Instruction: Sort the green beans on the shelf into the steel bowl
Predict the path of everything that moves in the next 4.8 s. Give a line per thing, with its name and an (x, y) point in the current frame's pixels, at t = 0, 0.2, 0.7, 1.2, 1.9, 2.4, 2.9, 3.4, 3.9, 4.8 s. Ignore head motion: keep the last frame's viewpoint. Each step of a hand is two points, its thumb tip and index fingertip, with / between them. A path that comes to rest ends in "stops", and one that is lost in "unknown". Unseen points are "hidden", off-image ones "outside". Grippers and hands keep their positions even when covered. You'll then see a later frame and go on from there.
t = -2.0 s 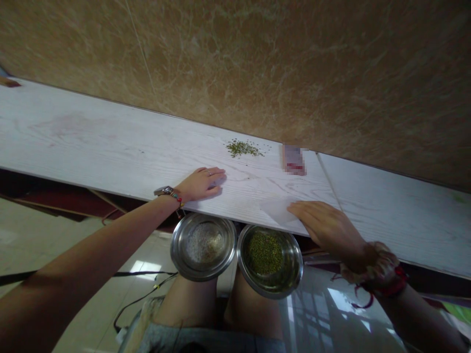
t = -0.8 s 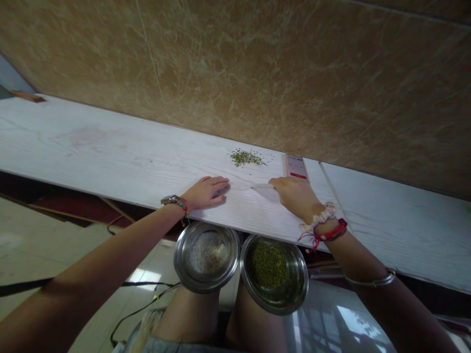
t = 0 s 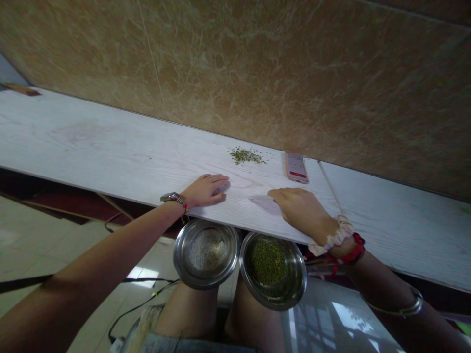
translucent plastic scraper card: (266, 201) (269, 207) (290, 232) (287, 197) (270, 199) (274, 193) (296, 198) (294, 196) (302, 183) (281, 205)
left hand: (224, 195)/(228, 185) (224, 195)/(228, 185) (224, 195)/(228, 186) (224, 195)/(229, 185) (223, 194)/(227, 182) (223, 194)/(227, 182) (223, 194)/(226, 182) (223, 194)/(226, 183) (212, 185)/(214, 177) (195, 187)/(200, 179)
right hand: (282, 201)/(271, 202) (289, 207)/(276, 209) (309, 235)/(292, 234) (300, 198)/(290, 193) (288, 200)/(274, 199) (292, 194)/(278, 190) (311, 200)/(299, 195) (306, 200)/(302, 200) (308, 191)/(304, 190) (294, 198)/(292, 195)

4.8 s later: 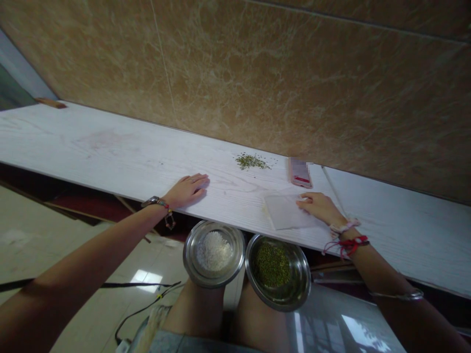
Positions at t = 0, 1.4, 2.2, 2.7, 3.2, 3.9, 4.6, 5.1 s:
translucent plastic scraper card: (286, 209) (236, 194) (256, 165) (272, 163) (265, 154) (259, 159) (270, 185) (281, 220)
left hand: (204, 190)/(208, 183) (200, 187)/(202, 178) (199, 187)/(203, 179) (200, 183)/(204, 177) (203, 176)/(211, 169) (209, 180)/(214, 173) (222, 192)/(223, 180) (229, 197)/(233, 186)
right hand: (298, 202)/(296, 199) (242, 180)/(236, 176) (270, 164)/(266, 157) (280, 168)/(275, 163) (272, 156)/(266, 153) (272, 161)/(262, 157) (281, 182)/(270, 182) (299, 222)/(282, 219)

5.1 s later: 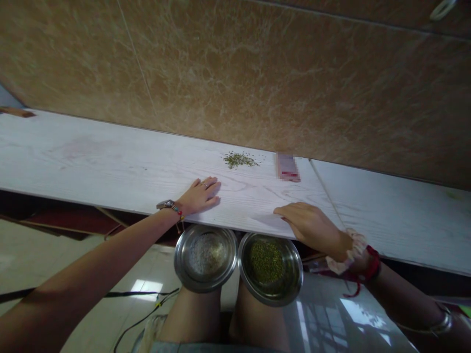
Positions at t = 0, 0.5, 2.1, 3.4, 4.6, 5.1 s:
translucent plastic scraper card: (269, 217) (279, 214) (234, 149) (220, 163) hidden (246, 160)
small pile of green mung beans: (238, 160) (238, 160) (238, 160) (237, 175) (245, 171) (244, 174)
left hand: (217, 198)/(221, 187) (217, 197)/(219, 186) (210, 184)/(214, 175) (194, 174)/(187, 161) (201, 178)/(206, 171) (202, 178)/(207, 172)
right hand: (286, 217)/(270, 216) (296, 214)/(280, 211) (233, 155)/(231, 148) (226, 155)/(216, 159) unknown

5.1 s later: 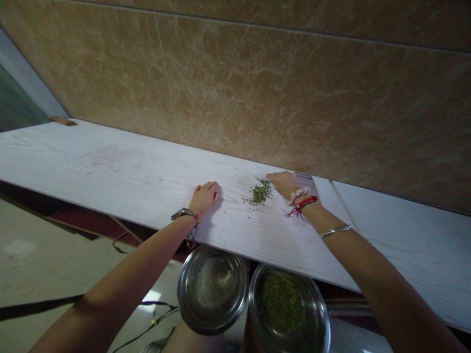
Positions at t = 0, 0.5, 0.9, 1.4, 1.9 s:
translucent plastic scraper card: (262, 178) (265, 201) (273, 219) (282, 234) (296, 206)
small pile of green mung beans: (260, 193) (261, 194) (263, 196) (264, 201) (264, 202)
left hand: (215, 194)/(220, 188) (215, 195)/(220, 188) (215, 195)/(219, 188) (216, 195)/(220, 189) (226, 205)/(232, 198)
right hand: (268, 184)/(266, 181) (275, 211)/(268, 210) (287, 232)/(276, 228) (300, 250)/(286, 243) (308, 207)/(299, 202)

